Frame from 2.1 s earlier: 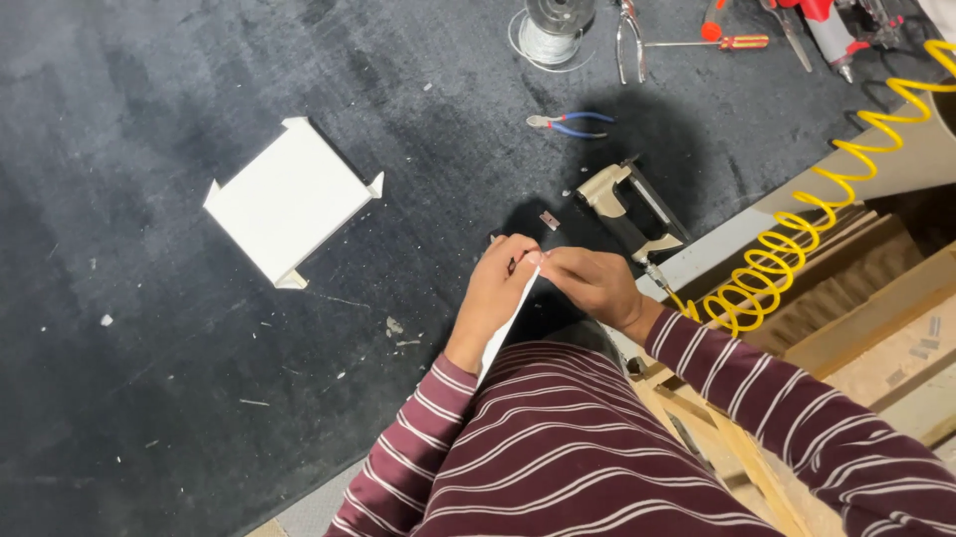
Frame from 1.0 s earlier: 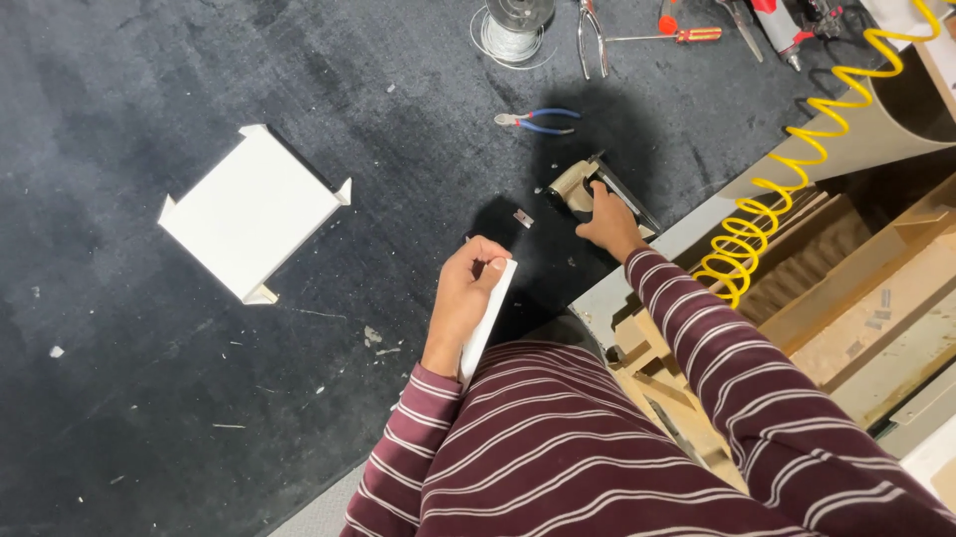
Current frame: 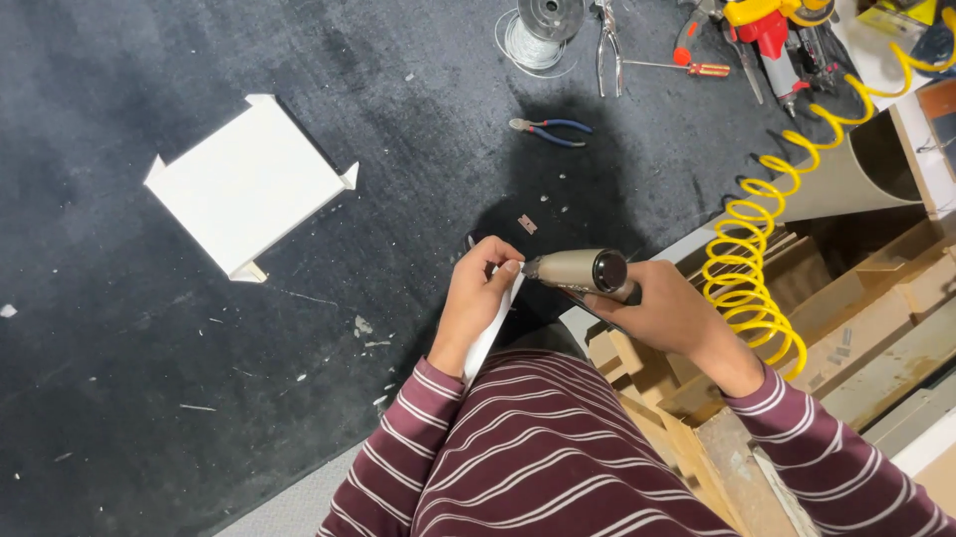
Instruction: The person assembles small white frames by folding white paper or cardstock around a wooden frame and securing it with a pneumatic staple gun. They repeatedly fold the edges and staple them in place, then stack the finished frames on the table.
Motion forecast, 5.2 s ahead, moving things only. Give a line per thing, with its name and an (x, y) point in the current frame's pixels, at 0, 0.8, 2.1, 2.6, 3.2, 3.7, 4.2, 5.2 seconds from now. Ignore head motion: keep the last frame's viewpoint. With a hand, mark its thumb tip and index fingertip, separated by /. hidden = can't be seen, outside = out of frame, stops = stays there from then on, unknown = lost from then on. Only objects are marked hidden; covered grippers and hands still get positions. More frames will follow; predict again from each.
small white canvas frame: (491, 327) (495, 325) (178, 453) outside outside hidden hidden hidden
small white canvas frame: (246, 186) (246, 186) (246, 186) (246, 186) (246, 186) (280, 161) (325, 253) (439, 315)
pneumatic staple gun: (583, 277) (579, 281) hidden hidden hidden (638, 199) stops
left hand: (513, 259)/(523, 257) (513, 260)/(524, 258) outside/(195, 529) outside outside outside (194, 385)/(234, 361) (430, 273)/(432, 250)

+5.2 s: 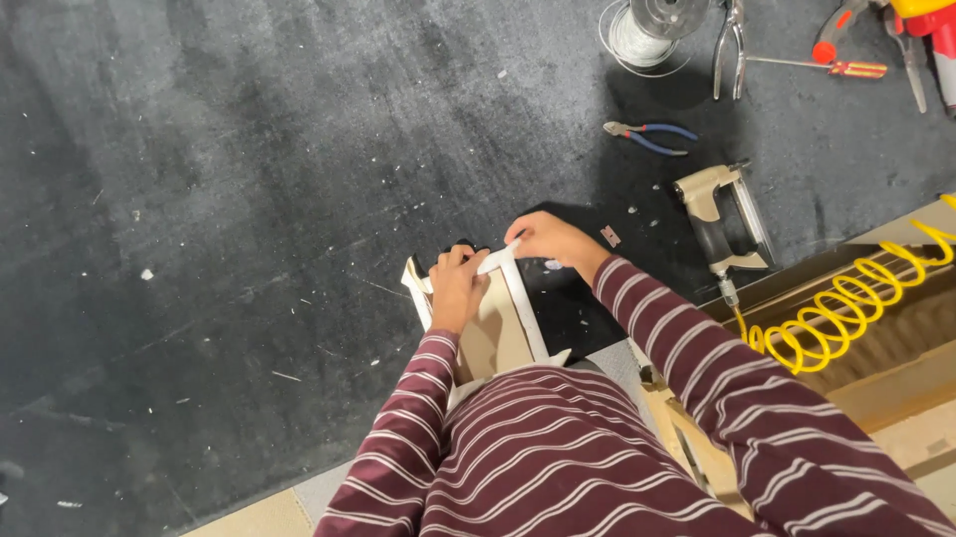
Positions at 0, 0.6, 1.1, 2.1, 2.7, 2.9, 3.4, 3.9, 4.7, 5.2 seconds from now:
small white canvas frame: (485, 325) (490, 317) (504, 337) (502, 341) (505, 340) (505, 339) (511, 345) (515, 348) (522, 347) (516, 340)
razor blade: (609, 236) (609, 236) (609, 236) (609, 236) (609, 236) (609, 236) (609, 236) (609, 236) (609, 236) (582, 240)
left hand: (482, 277)/(487, 253) (513, 250)/(510, 247) (531, 258)/(537, 247) (528, 267)/(528, 266) (536, 262)/(542, 249) (537, 262)/(537, 244) (552, 265)/(549, 254) (553, 272)/(542, 271) (546, 260)/(534, 264) (543, 259)/(531, 268)
right hand: (515, 253)/(504, 235) (596, 230)/(601, 215) (546, 253)/(536, 237) (523, 253)/(527, 241) (533, 248)/(532, 233) (561, 250)/(551, 237) (548, 278)/(543, 263) (548, 280)/(540, 271) (576, 256)/(574, 251) (588, 242)/(597, 238)

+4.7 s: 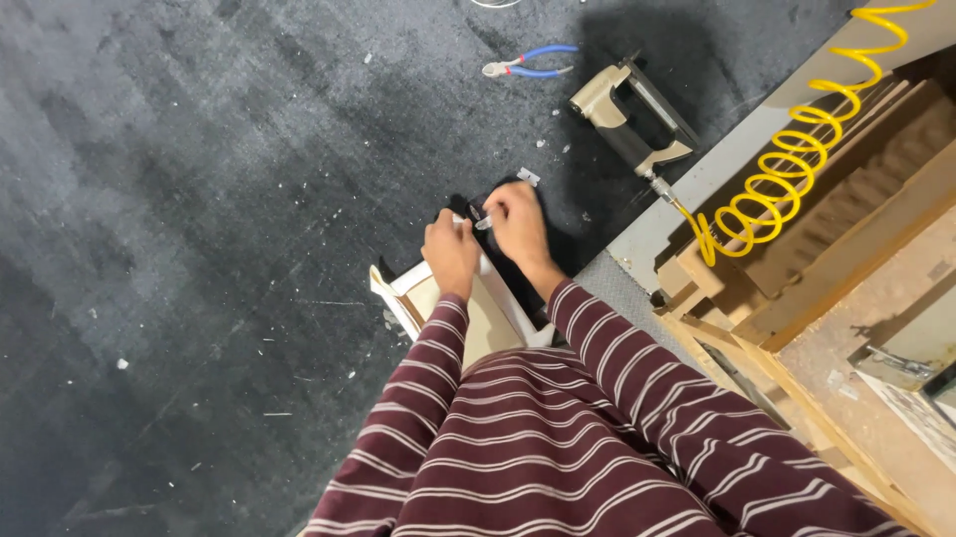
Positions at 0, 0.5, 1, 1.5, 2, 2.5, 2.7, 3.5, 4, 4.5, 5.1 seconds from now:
razor blade: (527, 176) (502, 190) (479, 213) (486, 205) (467, 215) (463, 215) (462, 215) (466, 221) (462, 221) (463, 234) (444, 258)
left hand: (467, 222)/(458, 229) (468, 222)/(461, 235) (463, 218)/(462, 227) (471, 228)/(464, 233) (463, 222)/(460, 226) (464, 221)/(460, 226) (464, 222)/(461, 226) (463, 223)/(457, 228) (461, 223)/(457, 229) (459, 221)/(456, 226) (436, 206)/(434, 212)
right hand: (496, 208)/(491, 203) (505, 190)/(511, 183) (487, 218)/(480, 210) (494, 209)/(488, 200) (475, 222)/(467, 208) (470, 219)/(463, 207) (470, 219)/(463, 207) (472, 226)/(466, 214) (469, 225)/(462, 214) (470, 238)/(463, 228) (458, 257)/(447, 247)

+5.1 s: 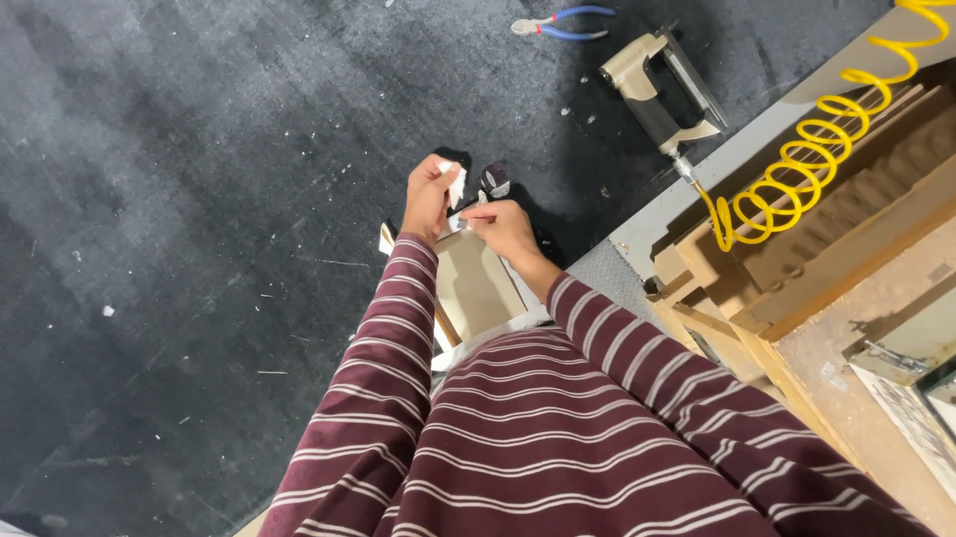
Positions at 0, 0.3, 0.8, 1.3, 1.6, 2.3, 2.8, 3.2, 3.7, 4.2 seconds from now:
small white canvas frame: (469, 286) (465, 282) (408, 268) (422, 298) (428, 301) (423, 303) (431, 300) stops
razor blade: (459, 222) (511, 232) (526, 221) (541, 211) (519, 206) (487, 220) (479, 219) (476, 219) (483, 228) (485, 233)
left hand: (454, 167)/(453, 173) (362, 225)/(357, 223) (415, 190)/(393, 177) (478, 223)/(477, 211) (475, 218)/(473, 218) (474, 220)/(474, 222) stops
right hand: (474, 222)/(463, 212) (517, 236)/(512, 233) (482, 279)/(474, 278) (540, 207)/(537, 209) (525, 205)/(518, 195) (494, 227)/(489, 212) (486, 223)/(483, 210) (486, 221)/(479, 210) (487, 229)/(481, 219) (488, 236)/(482, 227)

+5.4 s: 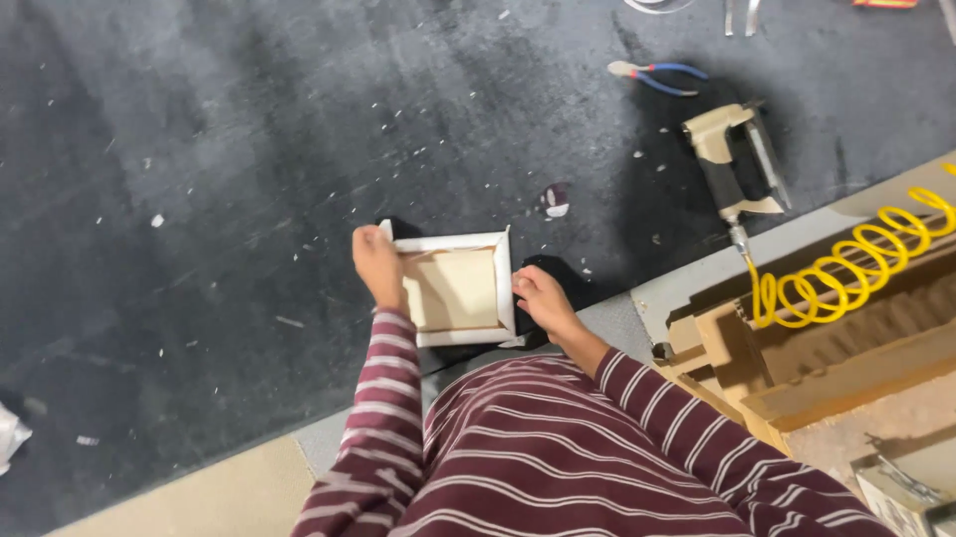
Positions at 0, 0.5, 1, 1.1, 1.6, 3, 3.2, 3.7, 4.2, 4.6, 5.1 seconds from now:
small white canvas frame: (451, 288) (451, 290) (445, 296) (446, 295) (444, 295) (466, 285) (469, 278) (469, 282) stops
razor blade: hidden (455, 233) (430, 253) (422, 245) hidden hidden hidden (554, 196) (552, 218) (538, 215) (526, 208)
left hand: (376, 235)/(380, 235) (421, 269)/(420, 264) (440, 278)/(440, 285) (440, 279)/(441, 288) (450, 281)/(450, 290) (516, 236)/(490, 217) (535, 232)/(512, 214) (520, 213)/(513, 216) (524, 218)/(513, 221) (521, 212)/(508, 217) (517, 211)/(516, 212)
right hand: (523, 279)/(513, 275) (462, 236)/(449, 228) (435, 246)/(427, 250) (430, 238)/(420, 240) (418, 251)/(415, 258) (551, 231)/(540, 229) (546, 204)/(541, 204) (562, 188)/(557, 192) (558, 223)/(559, 215) (542, 219)/(541, 208) (530, 213)/(528, 201)

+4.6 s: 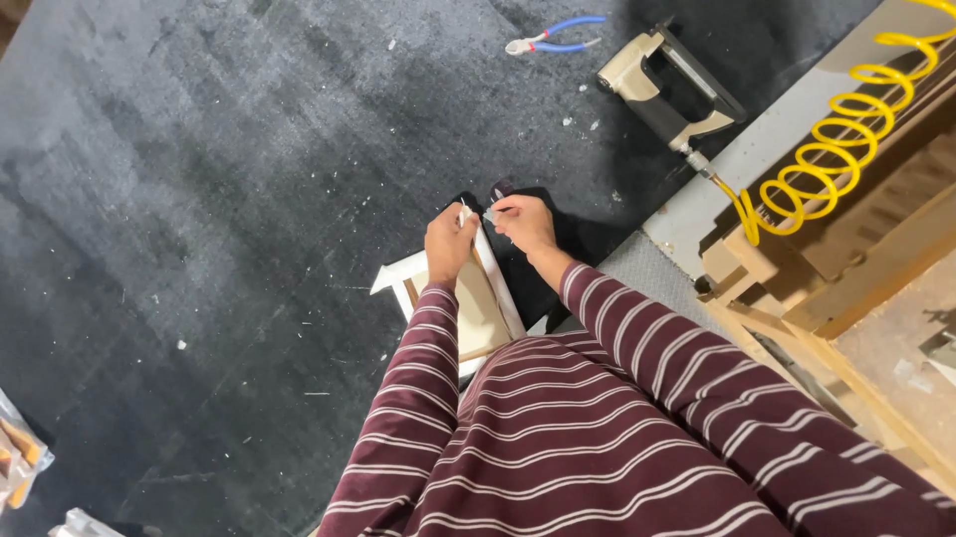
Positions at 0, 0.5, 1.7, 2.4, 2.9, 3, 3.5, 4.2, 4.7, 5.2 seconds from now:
small white canvas frame: (457, 307) (456, 307) (453, 305) (453, 306) (451, 308) (452, 309) (458, 315) (446, 330) (445, 327) (452, 315)
razor blade: (491, 215) (479, 213) (475, 220) (479, 226) hidden hidden hidden (456, 258) (471, 291) hidden
left hand: (473, 219)/(465, 228) (470, 220)/(470, 221) (468, 218)/(470, 221) (467, 216)/(468, 220) (450, 213)/(453, 216) (451, 213)/(453, 217) (449, 214)/(447, 216) (416, 232)/(420, 238) (407, 229)/(412, 235) (435, 323)/(439, 319)
right hand: (497, 217)/(493, 207) (484, 216)/(478, 206) (483, 220)/(477, 211) (484, 224)/(478, 215) (470, 240)/(464, 239) (472, 242)/(465, 240) (469, 250)/(465, 247) (460, 255)/(453, 248) (469, 278)/(460, 277) (453, 246)/(444, 241)

